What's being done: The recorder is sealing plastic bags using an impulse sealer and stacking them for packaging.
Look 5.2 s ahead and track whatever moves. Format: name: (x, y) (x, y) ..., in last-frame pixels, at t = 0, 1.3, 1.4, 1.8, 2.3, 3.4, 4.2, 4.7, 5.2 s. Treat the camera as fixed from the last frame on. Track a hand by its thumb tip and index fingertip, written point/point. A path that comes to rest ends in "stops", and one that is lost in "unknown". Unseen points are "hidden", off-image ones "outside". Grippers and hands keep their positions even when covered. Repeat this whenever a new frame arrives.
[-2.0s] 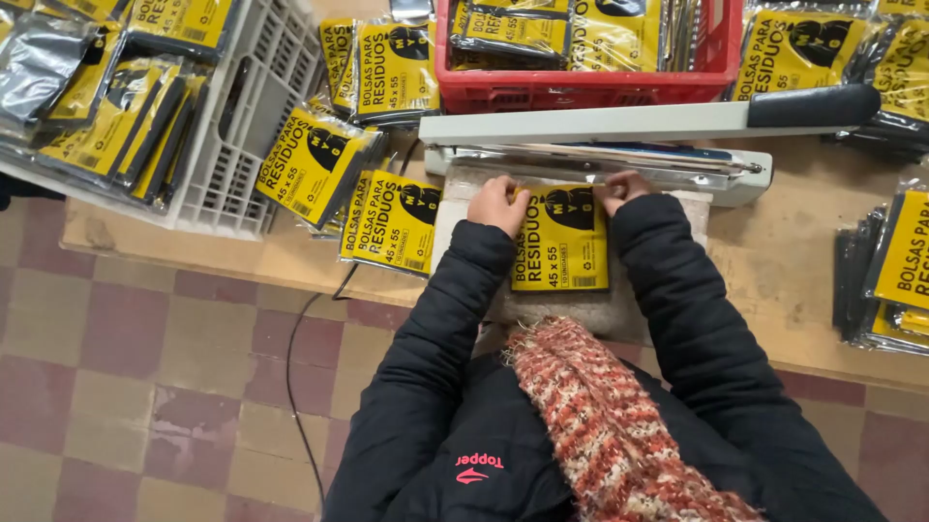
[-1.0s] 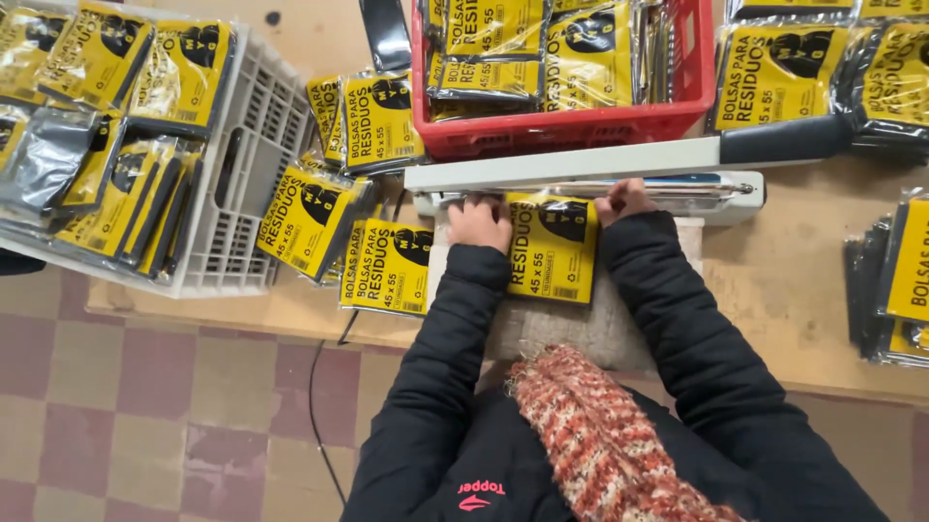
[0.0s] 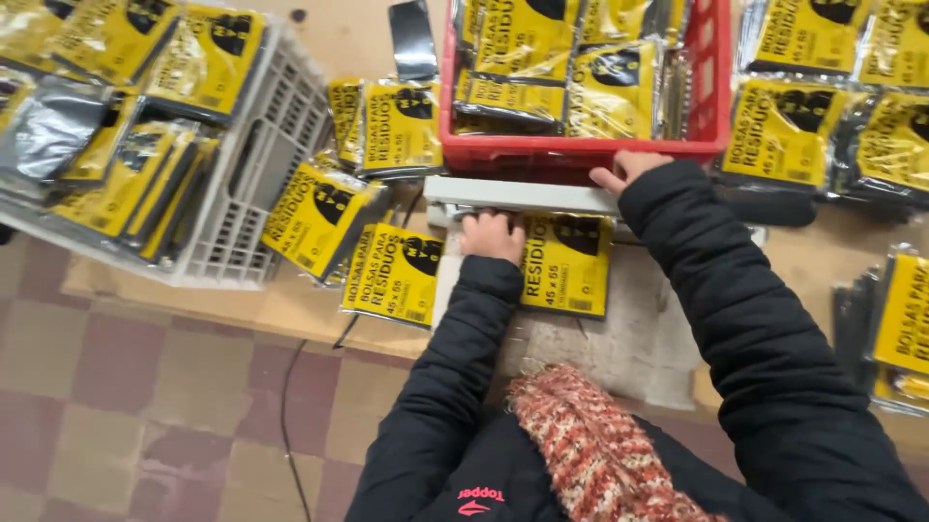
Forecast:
impulse sealer lever with black handle: (610, 200) (588, 214) (590, 216) (594, 214) (664, 197) stops
yellow trash bag packet: (565, 262) (573, 271) (573, 271) (573, 271) (573, 271) (573, 271) (573, 271) (573, 271) (489, 309)
yellow trash bag packet: (401, 126) (401, 127) (401, 128) (398, 131) (427, 287) (622, 307) (610, 306) (594, 309) (593, 271)
left hand: (516, 227)/(504, 224) (365, 117)/(360, 123) (361, 111)/(353, 115) (354, 112)/(345, 103) (372, 290)/(372, 288) (589, 252)/(591, 250) (560, 258)/(565, 261) (544, 263)/(539, 261) (460, 286)/(457, 270)
right hand: (594, 175)/(620, 178) (592, 209)/(620, 200) (593, 210)/(621, 203) (598, 208)/(622, 195) (624, 241)/(638, 230) (674, 303)/(680, 279) (710, 269)/(688, 279) (647, 263)/(644, 262) (646, 220)/(653, 223)

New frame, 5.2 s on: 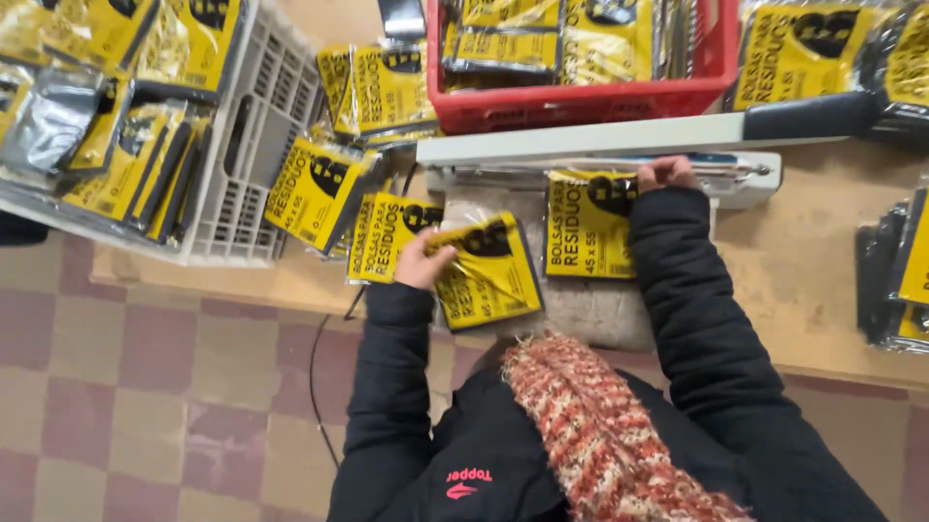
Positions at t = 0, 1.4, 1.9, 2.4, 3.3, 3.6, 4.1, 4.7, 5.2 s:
impulse sealer lever with black handle: (639, 135) (639, 135) (614, 171) (607, 169) (602, 169) (609, 162) (615, 148) (643, 134) (643, 134)
yellow trash bag packet: (486, 271) (406, 234) stops
yellow trash bag packet: (591, 225) (578, 215) (575, 234) (577, 242) (576, 237) (579, 229) (586, 217) (602, 230) (749, 302)
left hand: (453, 249)/(450, 233) (621, 266)/(610, 199) (617, 265)/(608, 206) (546, 235)/(525, 204) (548, 216)/(532, 231) (548, 213)/(531, 236) (560, 224)/(536, 231) (565, 251)/(554, 215) (517, 270)/(513, 252)
right hand: (644, 167)/(652, 170) (648, 152)/(657, 159) (610, 161)/(637, 154) (605, 163)/(635, 150) (603, 163)/(631, 151) (607, 156)/(635, 143) (612, 146)/(639, 130) (624, 232)/(660, 203) (771, 287)/(815, 258)

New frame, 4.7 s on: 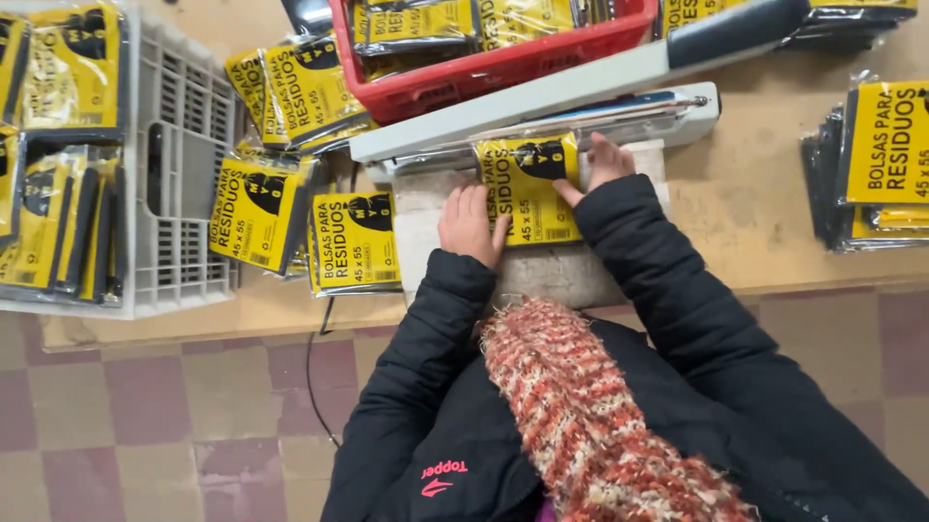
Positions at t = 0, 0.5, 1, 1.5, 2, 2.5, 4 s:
impulse sealer lever with black handle: (581, 84) (581, 84) (581, 84) (581, 84) (581, 84) (581, 84) (529, 112)
yellow trash bag packet: (531, 190) (702, 221) (703, 194) (708, 207) stops
yellow trash bag packet: (255, 215) (255, 215) (239, 213) (373, 208) (518, 191) (502, 176) (507, 189)
left hand: (505, 218)/(483, 185) (460, 251)/(451, 234) (331, 200)/(287, 203) (382, 230)/(377, 234) (453, 163)/(464, 164) (449, 148)/(441, 149) (454, 190)/(441, 193)
right hand: (559, 184)/(585, 147) (719, 201)/(755, 162) (676, 141)/(693, 113) (470, 221)/(475, 139) (564, 141)/(563, 120) (542, 116)/(554, 122) (520, 118)/(554, 99)

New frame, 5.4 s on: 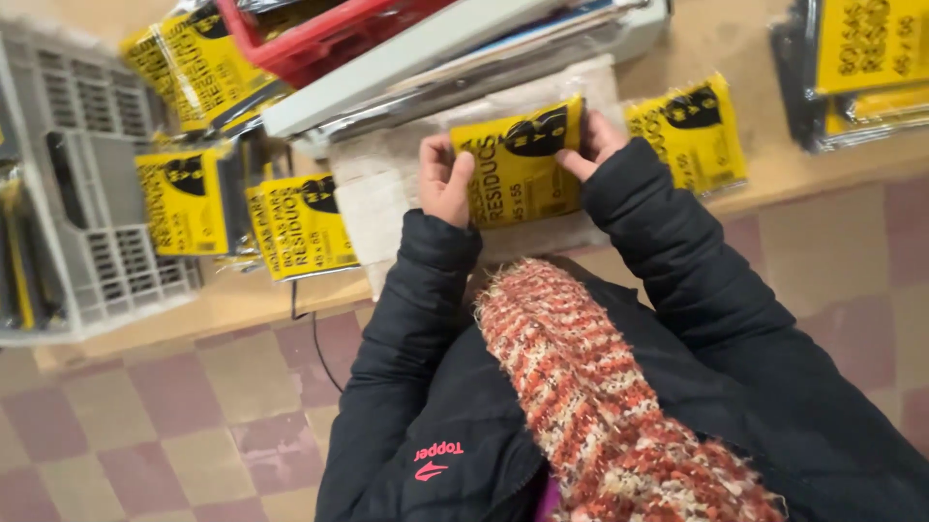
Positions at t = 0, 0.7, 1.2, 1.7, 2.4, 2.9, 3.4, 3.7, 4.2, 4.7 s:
impulse sealer lever with black handle: (479, 29) (479, 29) (479, 29) (479, 29) (479, 29) (507, 29) (485, 56) (481, 52) (472, 51) (478, 38)
yellow trash bag packet: (308, 223) (308, 223) (326, 212) (397, 183) (466, 128) stops
yellow trash bag packet: (520, 164) (704, 94) stops
yellow trash bag packet: hidden hidden hidden (317, 223) (317, 223) (317, 223) (317, 223) (317, 223) (327, 226) (335, 222)
left hand: (467, 155)/(458, 144) (319, 218)/(274, 221) (308, 184)/(287, 191) (366, 199)/(347, 197) (410, 115)/(402, 115) (409, 118)/(399, 117) (393, 148)/(367, 144) (384, 187)/(343, 179) (305, 206)/(267, 207) (301, 198)/(288, 200)
right hand: (560, 153)/(562, 123) (683, 61)/(697, 37) (497, 143)/(495, 122) (463, 151)/(454, 116) (508, 49)/(522, 53) (457, 18)/(493, 1) (469, 46)/(499, 22) (473, 45)/(501, 23) (471, 44)/(501, 27) (471, 32)/(502, 10)

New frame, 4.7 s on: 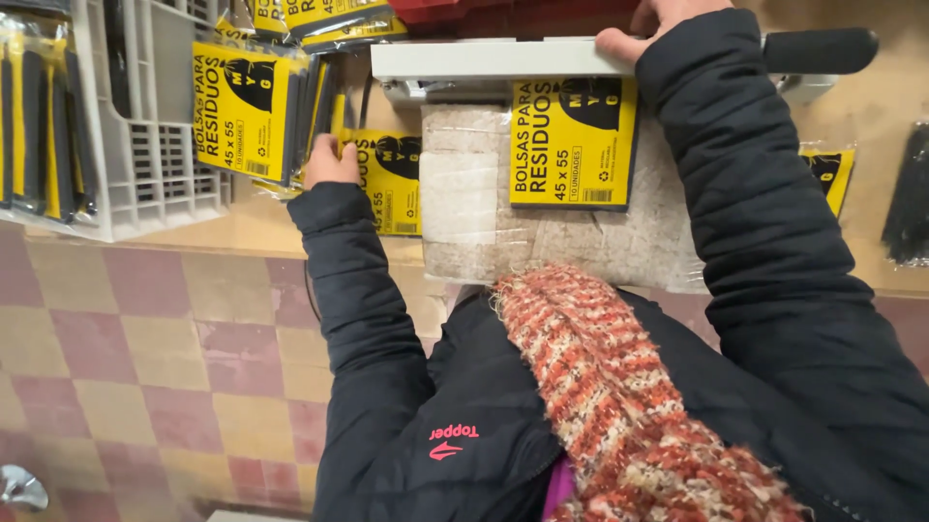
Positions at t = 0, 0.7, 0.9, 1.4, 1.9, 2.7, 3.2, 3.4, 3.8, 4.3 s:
impulse sealer lever with black handle: (621, 57) (713, 59) (713, 59) (713, 59) (713, 59) (706, 34) (621, 75) (617, 78) (619, 76) (629, 78)
yellow trash bag packet: (572, 142) (572, 136) (580, 134) (779, 206) (824, 212) stops
yellow trash bag packet: (379, 181) (364, 226) (433, 210) (573, 216) (582, 166) (587, 132) (576, 164) stops
yellow trash bag packet: (241, 112) (241, 112) (241, 112) (241, 112) (241, 112) (241, 112) (241, 112) (241, 112) (276, 147) (291, 145)
left hand: (350, 145)/(334, 142) (283, 224)/(292, 218) (348, 220)/(351, 213) (494, 195)/(498, 195) (514, 110)/(508, 110) (524, 85)/(508, 83) (463, 117)/(460, 119) (272, 122)/(251, 119) (262, 119)/(206, 111) (246, 115)/(239, 116)
right hand: (604, 41)/(641, 28) (595, 134)/(635, 91) (616, 126)/(638, 105) (790, 191)/(842, 174) (636, 95)/(644, 95) (650, 23)/(667, 17) (593, 63)/(628, 44) (604, 74)/(635, 56) (606, 72)/(635, 57) (597, 71)/(631, 56)

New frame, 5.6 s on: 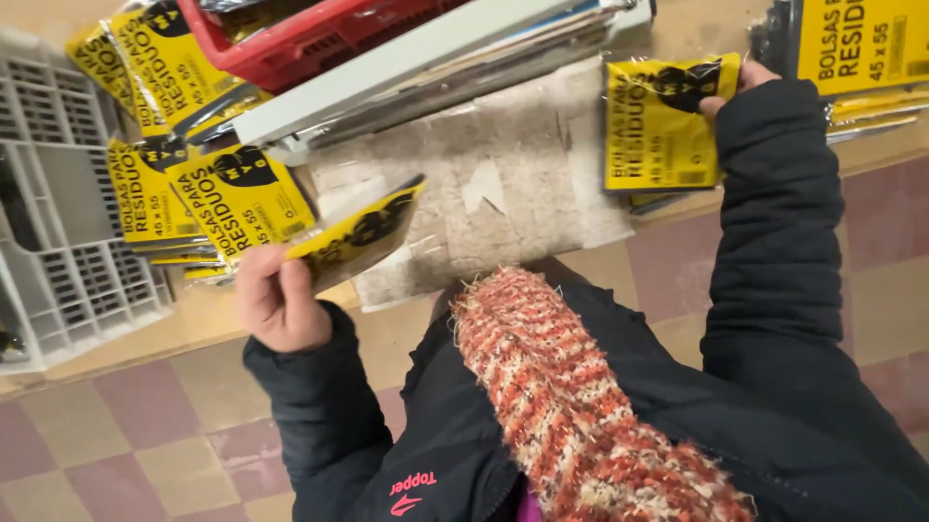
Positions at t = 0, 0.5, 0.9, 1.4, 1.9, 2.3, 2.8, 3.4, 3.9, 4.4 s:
impulse sealer lever with black handle: (464, 29) (464, 29) (464, 29) (468, 1) (463, 45) (469, 37) (477, 41) (481, 42) (486, 30) (486, 30)
yellow trash bag packet: (665, 123) (691, 107) (691, 107) (691, 107) (691, 107) (691, 107) (691, 107) (691, 107) (691, 107) hidden
yellow trash bag packet: (353, 232) (461, 178) (461, 136) (462, 129) (471, 138) (471, 138) (471, 138) (471, 138) (466, 141) (661, 137)
yellow trash bag packet: (244, 200) (244, 200) (244, 200) (244, 200) (244, 200) (267, 186) (222, 180) (231, 248) (293, 236) (430, 210)
left hand: (287, 261)/(288, 258) (395, 160)/(400, 163) (401, 107)/(391, 112) (402, 102)/(392, 106) (321, 123)/(315, 134) (242, 178)/(201, 189) (198, 193)/(180, 193) (214, 260)/(189, 261) (259, 255)/(233, 254) (378, 223)/(356, 214)
right hand: (689, 97)/(696, 72) (510, 120)/(505, 107) (497, 58)/(509, 58) (434, 9)/outside (456, 40)/(479, 2) (467, 40)/outside (464, 45)/(488, 9) (478, 50)/(479, 15) (496, 117)/(508, 85) (698, 115)/(729, 105)

